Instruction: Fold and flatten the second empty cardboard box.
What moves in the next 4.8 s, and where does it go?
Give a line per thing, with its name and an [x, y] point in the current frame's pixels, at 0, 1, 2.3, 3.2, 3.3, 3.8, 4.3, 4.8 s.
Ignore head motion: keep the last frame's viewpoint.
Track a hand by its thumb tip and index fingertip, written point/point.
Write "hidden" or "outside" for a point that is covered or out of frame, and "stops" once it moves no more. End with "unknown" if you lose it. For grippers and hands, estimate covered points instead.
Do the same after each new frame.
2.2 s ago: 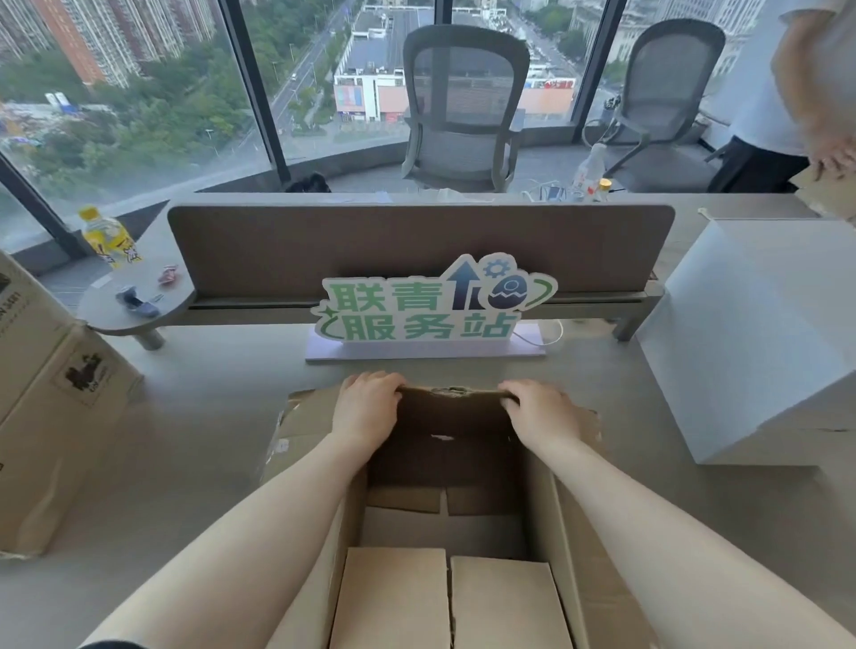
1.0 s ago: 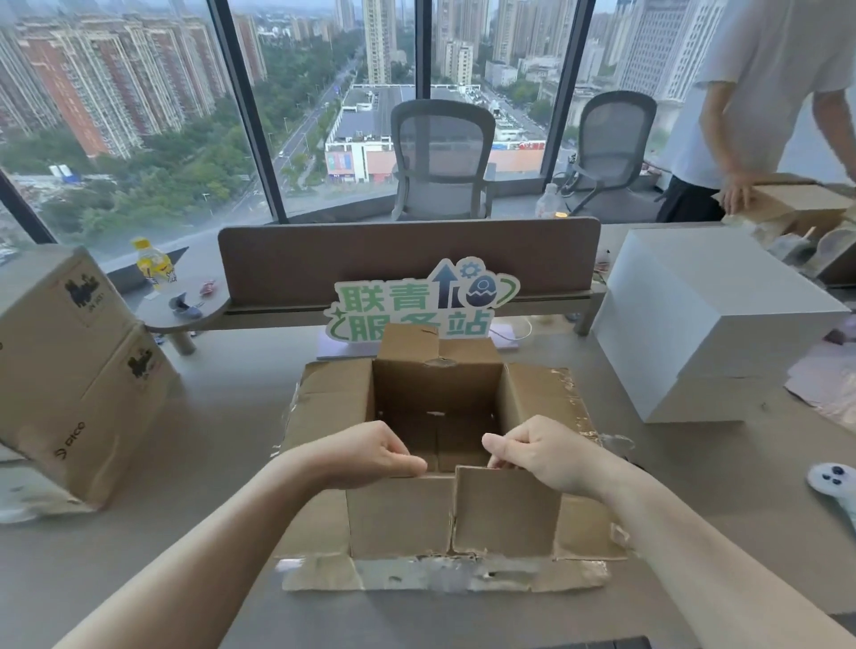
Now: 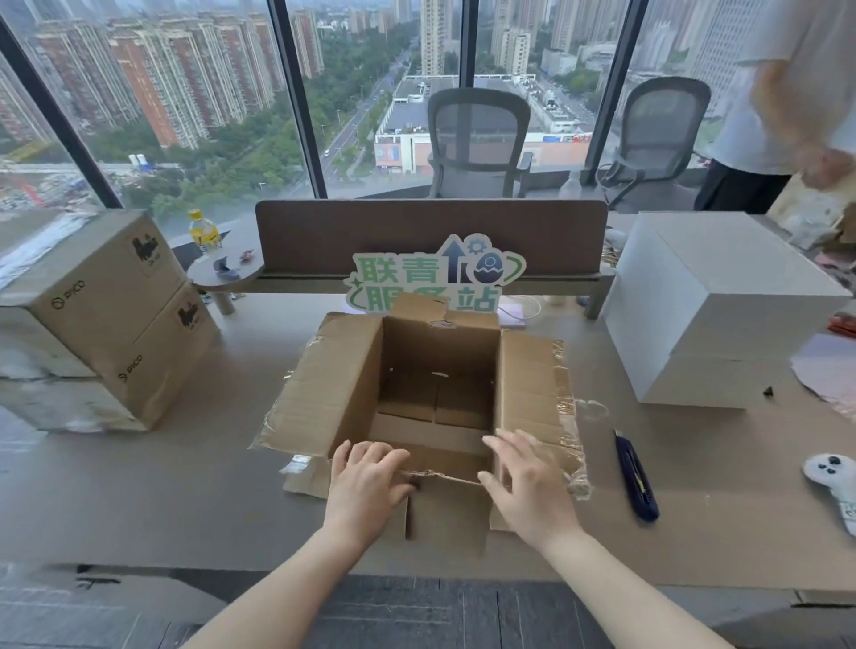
empty brown cardboard box: [435, 408] [413, 393] [419, 393] [459, 417] [461, 415] [456, 394] [429, 402] [433, 445]
left hand: [412, 487]/[408, 459] [433, 450]/[407, 427] [390, 400]/[399, 393] [341, 430]/[351, 438] [338, 445]/[345, 446] [361, 443]/[397, 490] [313, 444]/[308, 445] [335, 485]/[326, 494]
right hand: [482, 472]/[485, 439] [474, 470]/[476, 426] [494, 464]/[492, 487] [587, 435]/[588, 423] [591, 428]/[592, 417] [573, 403]/[572, 390] [558, 415]/[560, 400] [558, 481]/[552, 473]

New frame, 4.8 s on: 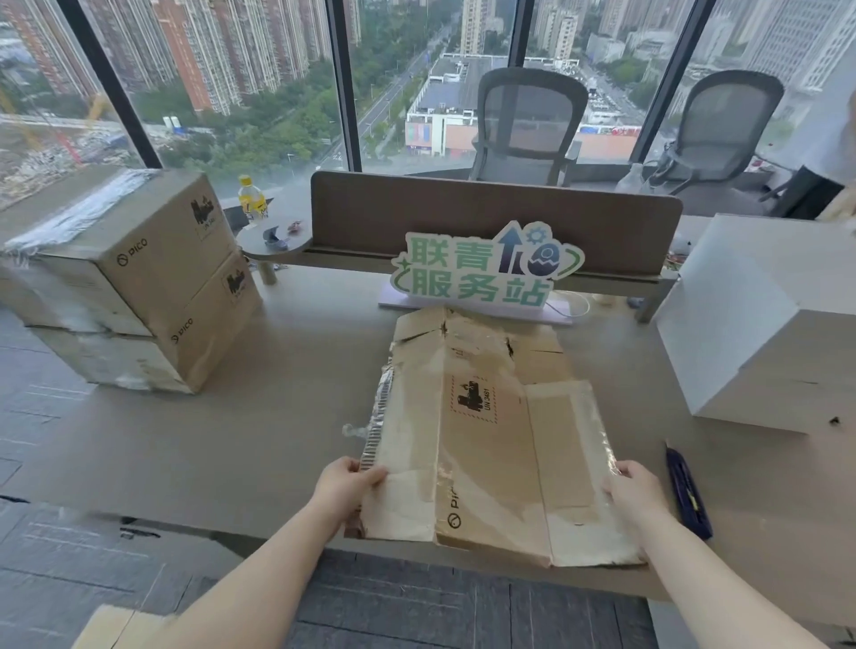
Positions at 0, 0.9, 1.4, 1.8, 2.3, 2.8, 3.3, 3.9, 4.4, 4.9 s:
empty brown cardboard box: [484, 439] [492, 433] [495, 416] [494, 411] [493, 416] [494, 421] [495, 424] [496, 425] [492, 434] [471, 435]
left hand: [384, 469]/[373, 476] [425, 422]/[420, 397] [477, 381]/[468, 356] [478, 371]/[467, 352] [483, 355]/[474, 332] [482, 395]/[473, 368] [480, 444]/[475, 412] [460, 445]/[451, 420] [412, 385]/[400, 401] [364, 392]/[364, 404]
right hand: [613, 489]/[606, 480] [560, 438]/[572, 412] [511, 381]/[517, 364] [522, 367]/[529, 349] [522, 362]/[533, 342] [524, 399]/[539, 377] [513, 451]/[529, 424] [542, 443]/[556, 421] [580, 400]/[581, 414] [558, 383]/[566, 403]

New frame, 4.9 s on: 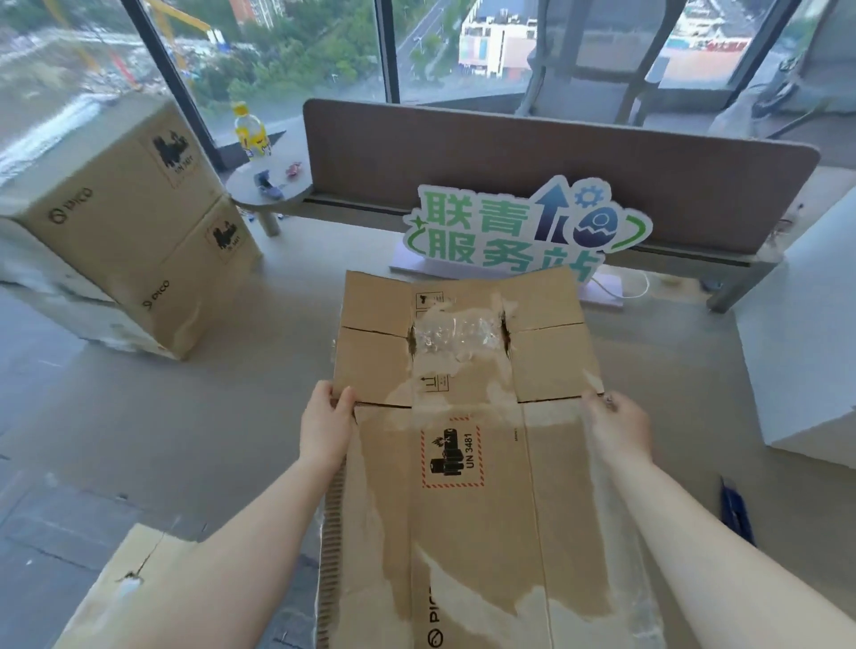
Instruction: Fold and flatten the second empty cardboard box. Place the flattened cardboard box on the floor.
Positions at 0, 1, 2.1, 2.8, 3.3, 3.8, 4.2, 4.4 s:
empty brown cardboard box: [471, 455] outside [137, 643] [178, 621] [165, 629] stops
left hand: [348, 388]/[348, 402] outside outside outside outside outside outside outside
right hand: [591, 396]/[598, 422] outside [152, 552]/[159, 558] [188, 547]/[198, 551] [174, 565]/[183, 552] outside/[37, 648] outside outside

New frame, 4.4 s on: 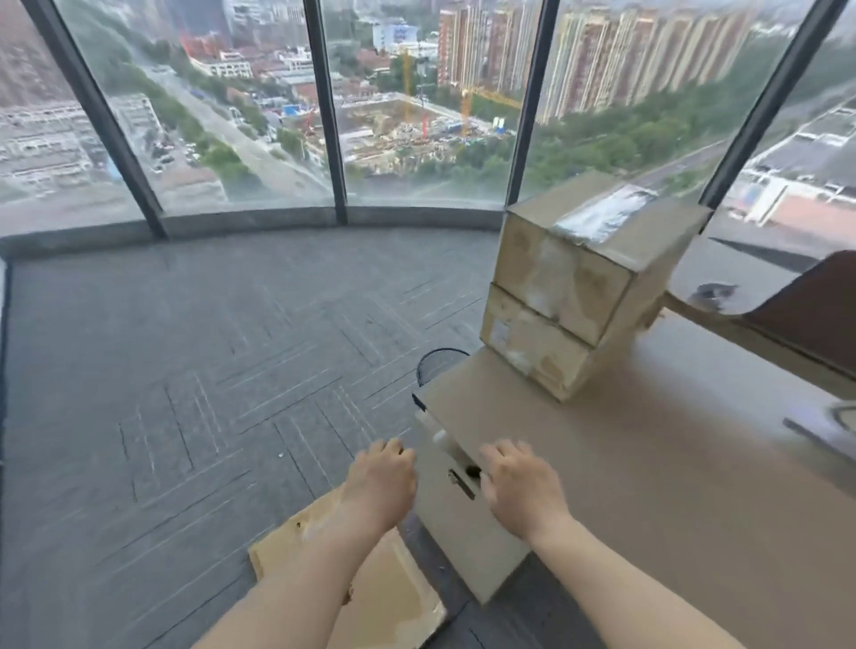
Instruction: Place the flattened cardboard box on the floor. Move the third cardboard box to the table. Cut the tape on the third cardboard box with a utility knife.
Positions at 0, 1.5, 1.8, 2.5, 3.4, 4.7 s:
taped brown PICO cardboard box: [595, 254] [603, 263] [684, 294] outside outside outside
left hand: [411, 463]/[409, 459] [575, 216]/[560, 217] [656, 252]/[634, 251] outside outside outside
right hand: [486, 479]/[484, 464] [655, 263]/[653, 264] [763, 306]/[766, 301] outside outside outside

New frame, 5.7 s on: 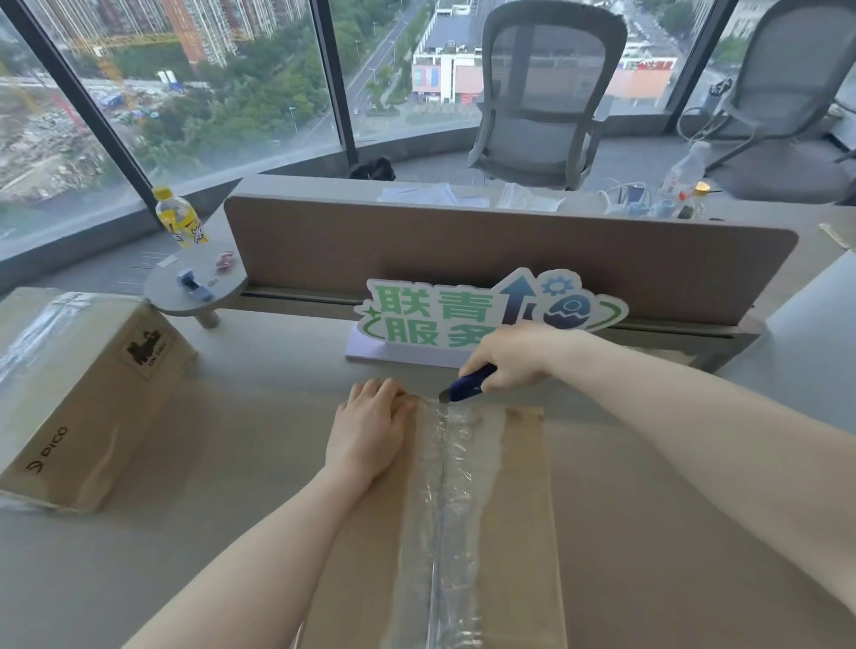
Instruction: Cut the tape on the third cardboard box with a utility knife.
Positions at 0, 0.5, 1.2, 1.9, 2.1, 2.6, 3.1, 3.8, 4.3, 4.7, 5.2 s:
blue utility knife: [473, 381] [501, 360] [402, 440] outside outside outside outside outside outside outside [696, 634]
left hand: [404, 398]/[398, 402] [400, 398]/[400, 392] [377, 522]/[395, 445] [379, 500]/[395, 448] [379, 501]/[396, 453] [382, 504]/[394, 458] [360, 630]/[396, 570] [360, 621]/[398, 577] [374, 581]/[398, 563] [443, 477]/[453, 443] [452, 469]/[455, 424]
right hand: [485, 382]/[461, 387] [505, 363]/[487, 357] [437, 456]/[431, 449] outside/[408, 645] outside outside outside outside outside outside [691, 619]/[693, 616]

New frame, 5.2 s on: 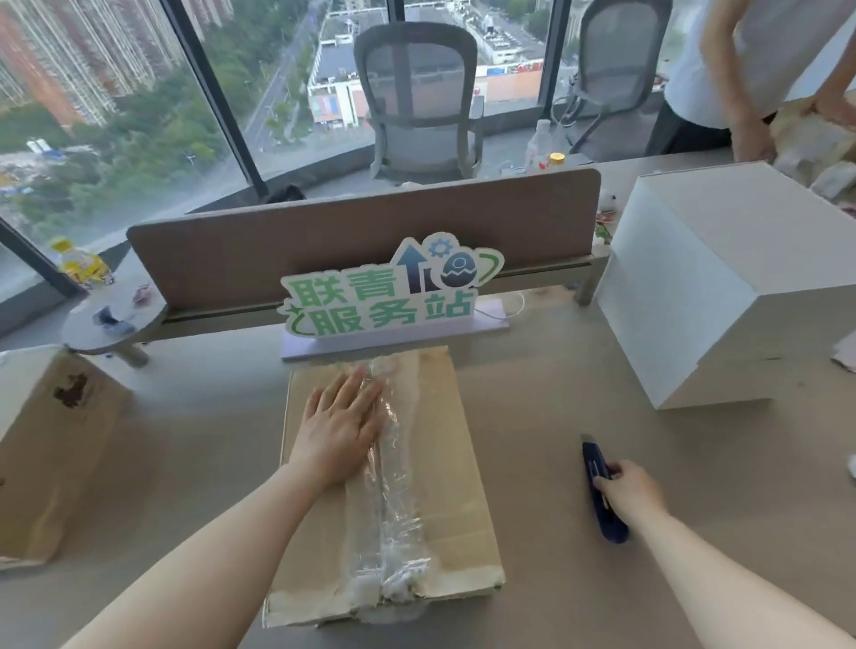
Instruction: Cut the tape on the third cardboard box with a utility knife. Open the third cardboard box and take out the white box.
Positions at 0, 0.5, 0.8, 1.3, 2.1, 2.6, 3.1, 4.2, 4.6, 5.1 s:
taped brown PICO cardboard box: [384, 482] [384, 482] [394, 485] [384, 481] [391, 480] [386, 493] [381, 486] [384, 493] [364, 533] [378, 528]
blue utility knife: [603, 490] [594, 464] stops
left hand: [380, 407]/[378, 375] [348, 366]/[349, 366] [337, 365]/[348, 359] [308, 334]/[317, 350] [338, 425]/[298, 372] [332, 446]/[293, 383] [306, 347]/[287, 311] [347, 475]/[331, 502] [310, 528]/[289, 559] outside/[318, 571]
right hand: [597, 479]/[600, 478] [484, 378]/[477, 363] [384, 361]/[386, 354] [399, 327]/[398, 342] [434, 410]/[441, 395] [425, 427]/[468, 399] [414, 343]/[420, 314] [413, 470]/[422, 471] [411, 504]/[431, 531] outside/[415, 576]

